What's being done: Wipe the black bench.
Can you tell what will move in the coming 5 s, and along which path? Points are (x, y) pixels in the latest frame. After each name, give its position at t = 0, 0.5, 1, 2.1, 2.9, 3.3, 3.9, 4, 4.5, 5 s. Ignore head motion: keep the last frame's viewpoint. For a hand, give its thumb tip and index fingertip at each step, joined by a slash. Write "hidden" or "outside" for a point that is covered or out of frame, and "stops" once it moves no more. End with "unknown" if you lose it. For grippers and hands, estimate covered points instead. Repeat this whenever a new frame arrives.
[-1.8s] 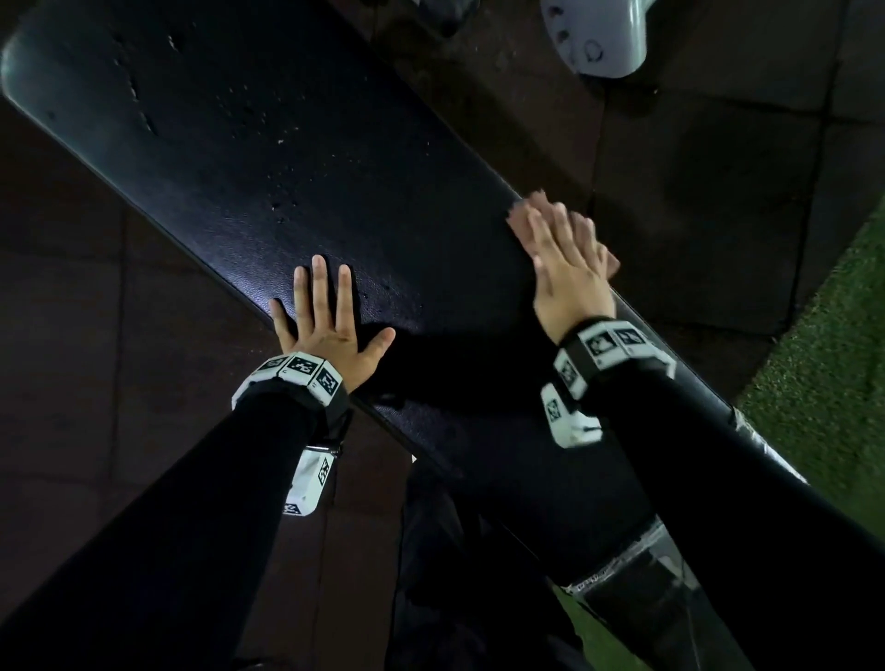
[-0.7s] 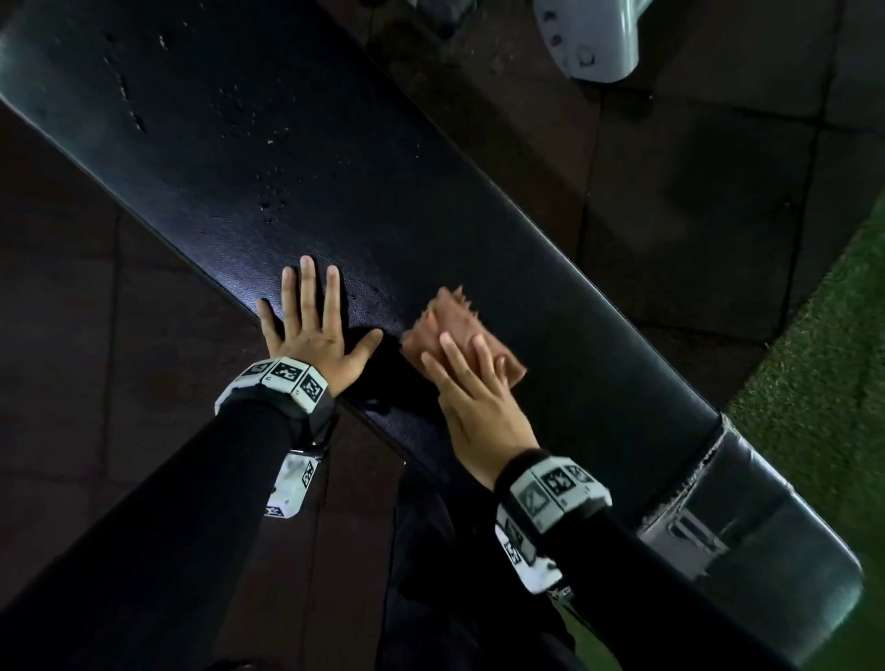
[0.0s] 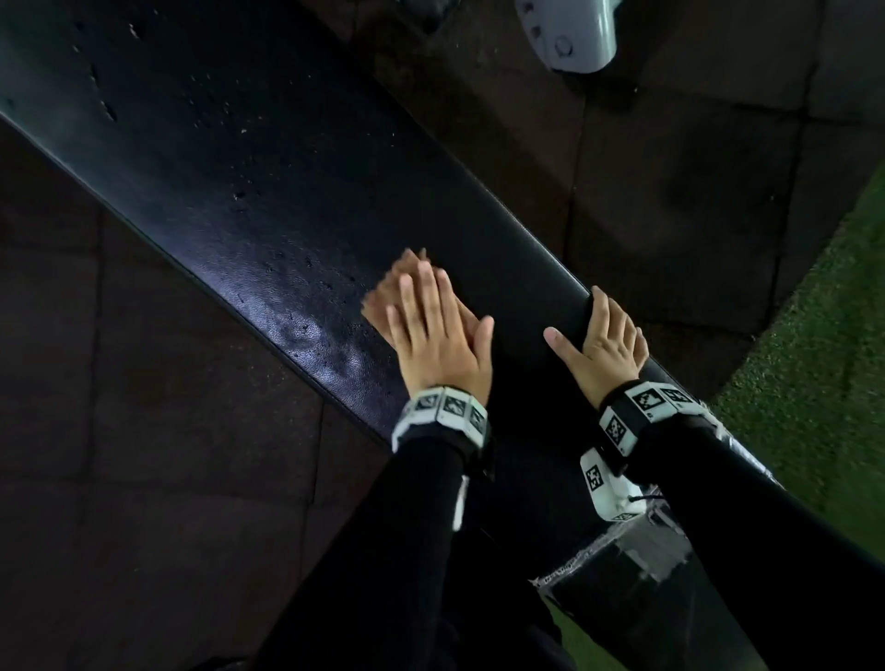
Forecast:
reddish-brown cleaning cloth: (419, 307) (338, 375) (365, 290) (253, 312) (162, 233) (251, 179) (138, 188) (153, 160) (254, 278) (270, 200)
left hand: (486, 320)/(435, 278) (401, 378)/(353, 350) (401, 303)/(340, 268) (277, 313)/(222, 329) (185, 225)/(114, 223) (296, 195)/(254, 152) (181, 184)/(121, 165) (193, 156)/(136, 136) (289, 281)/(239, 258) (319, 205)/(258, 176)
right hand: (548, 328)/(594, 285) (548, 329)/(590, 285) (548, 329)/(590, 285) (463, 257)/(534, 223) stops

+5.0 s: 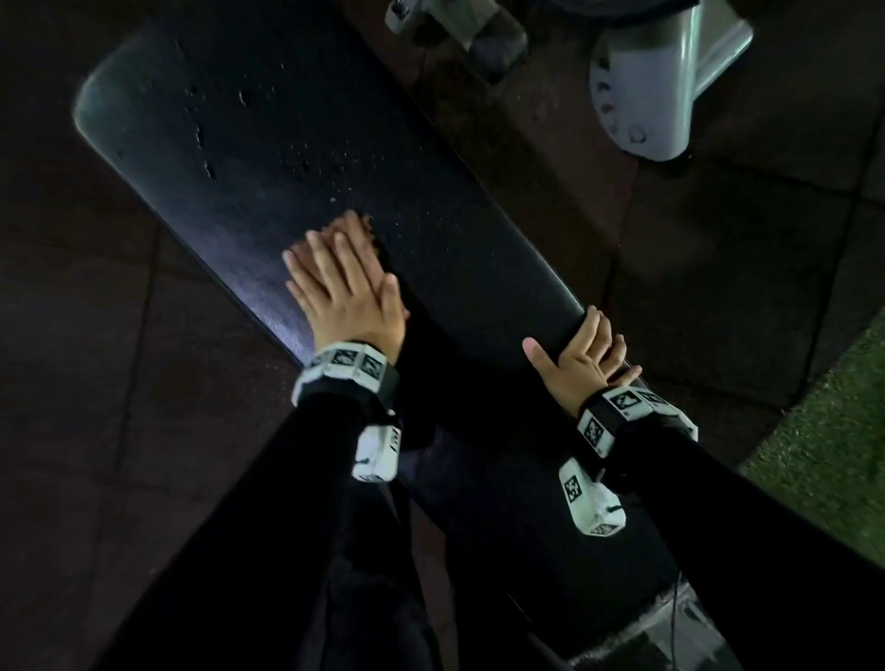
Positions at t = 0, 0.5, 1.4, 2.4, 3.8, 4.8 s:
reddish-brown cleaning cloth: (346, 268) (365, 292) (455, 181) (462, 251) (459, 173) (343, 166)
left hand: (391, 277)/(336, 243) (281, 224)/(263, 176) (259, 208)/(251, 159) (263, 210)/(253, 158) (205, 136)/(164, 100) (198, 128)/(156, 80)
right hand: (522, 340)/(587, 307) (524, 345)/(594, 317) (424, 215)/(428, 155) (431, 294)/(427, 229) (449, 185)/(466, 136) (341, 219)/(300, 158)

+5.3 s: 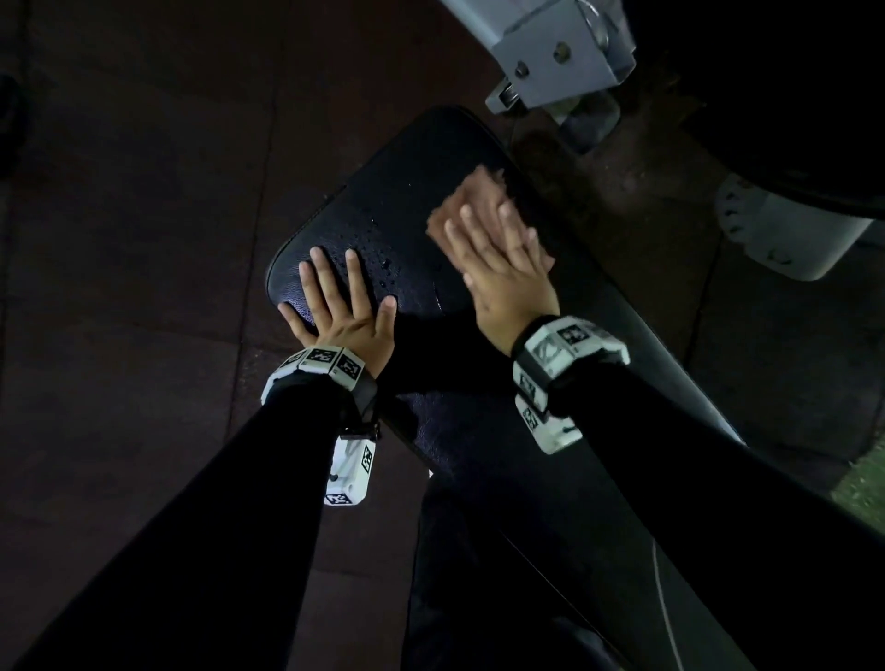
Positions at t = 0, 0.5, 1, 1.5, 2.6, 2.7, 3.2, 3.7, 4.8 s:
reddish-brown cleaning cloth: (484, 227) (531, 205) (453, 237) (445, 227) (350, 303) (380, 328) (353, 248) (406, 295) (388, 416)
left hand: (389, 292)/(349, 248) (389, 291)/(349, 247) (389, 293)/(346, 247) (386, 294)/(345, 246) (390, 309)/(323, 283) (423, 333)/(356, 307) (398, 249)/(336, 220) (460, 300)/(397, 268) (404, 401)/(345, 391)
right hand: (477, 282)/(453, 222) (519, 240)/(506, 182) (455, 288)/(420, 236) (432, 277)/(413, 221) (561, 299)/(605, 259) stops

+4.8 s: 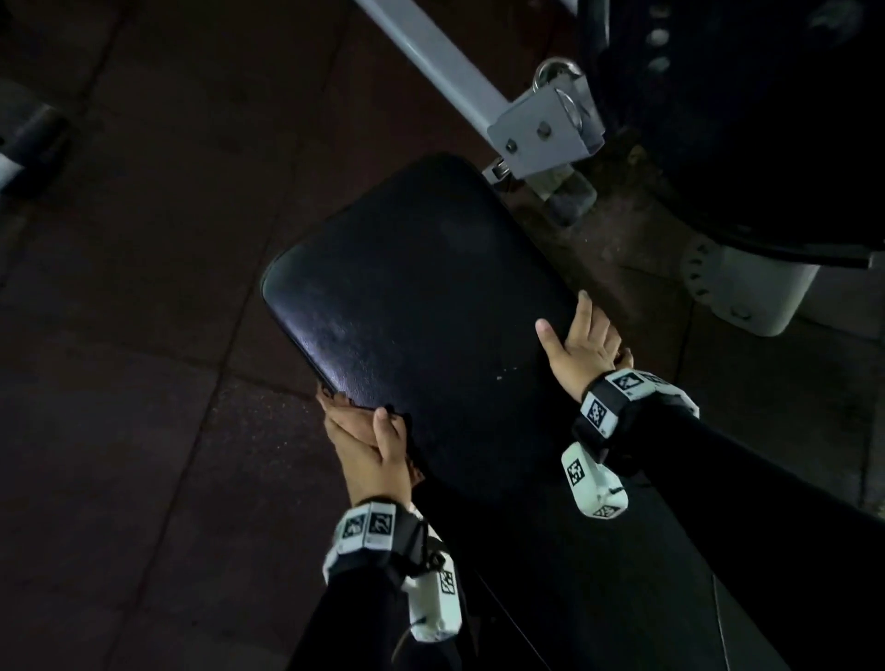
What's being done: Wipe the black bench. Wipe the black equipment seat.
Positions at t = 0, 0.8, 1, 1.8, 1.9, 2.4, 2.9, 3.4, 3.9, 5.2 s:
reddish-brown cleaning cloth: (364, 426) (369, 428) (333, 373) (403, 192) (391, 200) (488, 201) (546, 290) (625, 401) (661, 428) outside
left hand: (381, 410)/(323, 398) (380, 407)/(327, 406) (350, 346)/(287, 350) (424, 188)/(379, 167) (414, 198)/(369, 175) (518, 197)/(491, 189) (574, 277)/(560, 266) (655, 392)/(629, 376) (659, 402)/(660, 363) outside
right hand: (541, 320)/(584, 292) (541, 323)/(586, 293) (541, 323)/(585, 292) (541, 323)/(579, 295) (539, 324)/(580, 296) (541, 319)/(579, 293) (555, 332)/(586, 291) (713, 498)/(723, 460) (703, 431)/(705, 412) outside

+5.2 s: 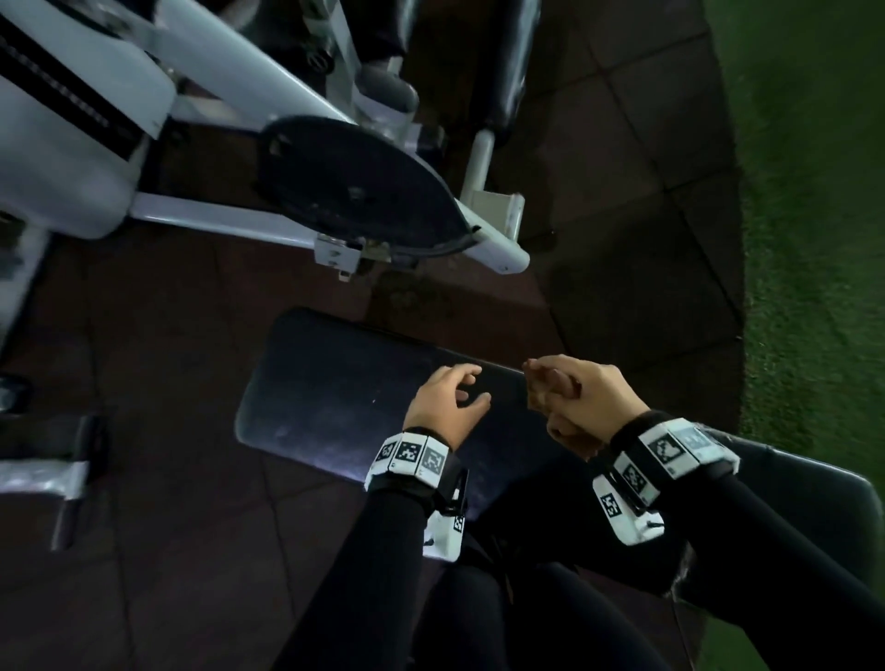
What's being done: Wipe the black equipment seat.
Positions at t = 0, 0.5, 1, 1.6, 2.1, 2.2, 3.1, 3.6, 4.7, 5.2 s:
reddish-brown cleaning cloth: (560, 404) (598, 478) (535, 540) outside outside outside outside outside outside outside
left hand: (488, 395)/(483, 370) (500, 464)/(493, 425) (414, 540)/(403, 513) outside outside outside outside outside outside outside
right hand: (545, 395)/(528, 366) (572, 456)/(552, 435) (503, 530)/(467, 492) outside outside outside outside outside outside outside

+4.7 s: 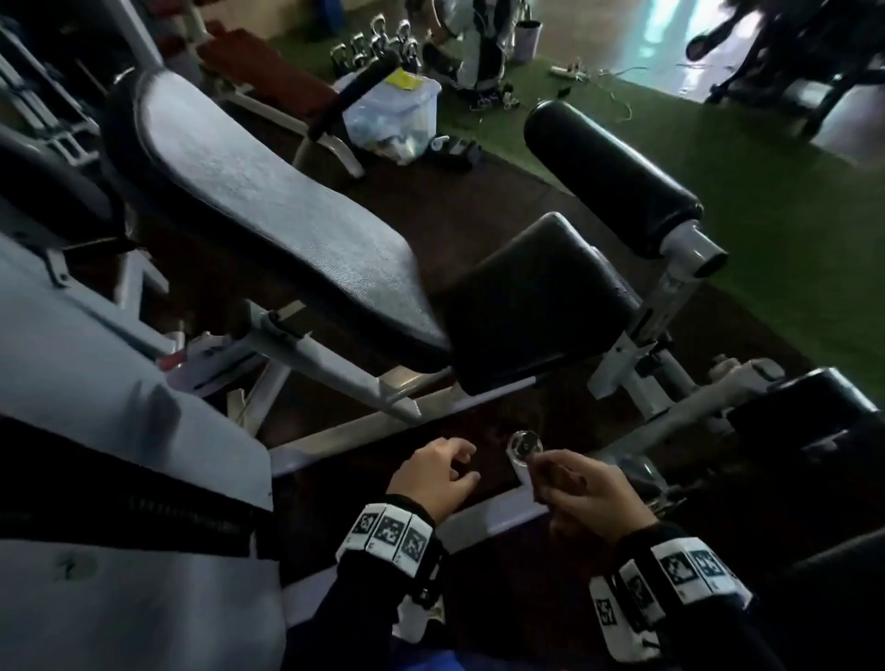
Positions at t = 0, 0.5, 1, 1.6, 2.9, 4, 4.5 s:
reddish-brown cleaning cloth: (560, 491) (549, 436) (586, 362) (569, 328) (558, 307) (532, 341) (547, 312)
left hand: (478, 472)/(478, 449) (485, 425)/(486, 408) (523, 363)/(521, 352) (525, 323)/(524, 320) (498, 345)/(503, 306) stops
right hand: (545, 496)/(533, 463) (534, 439)/(528, 412) (573, 365)/(565, 341) (561, 330)/(557, 310) (541, 318)/(551, 304) (533, 358)/(522, 336) (538, 326)/(536, 308)

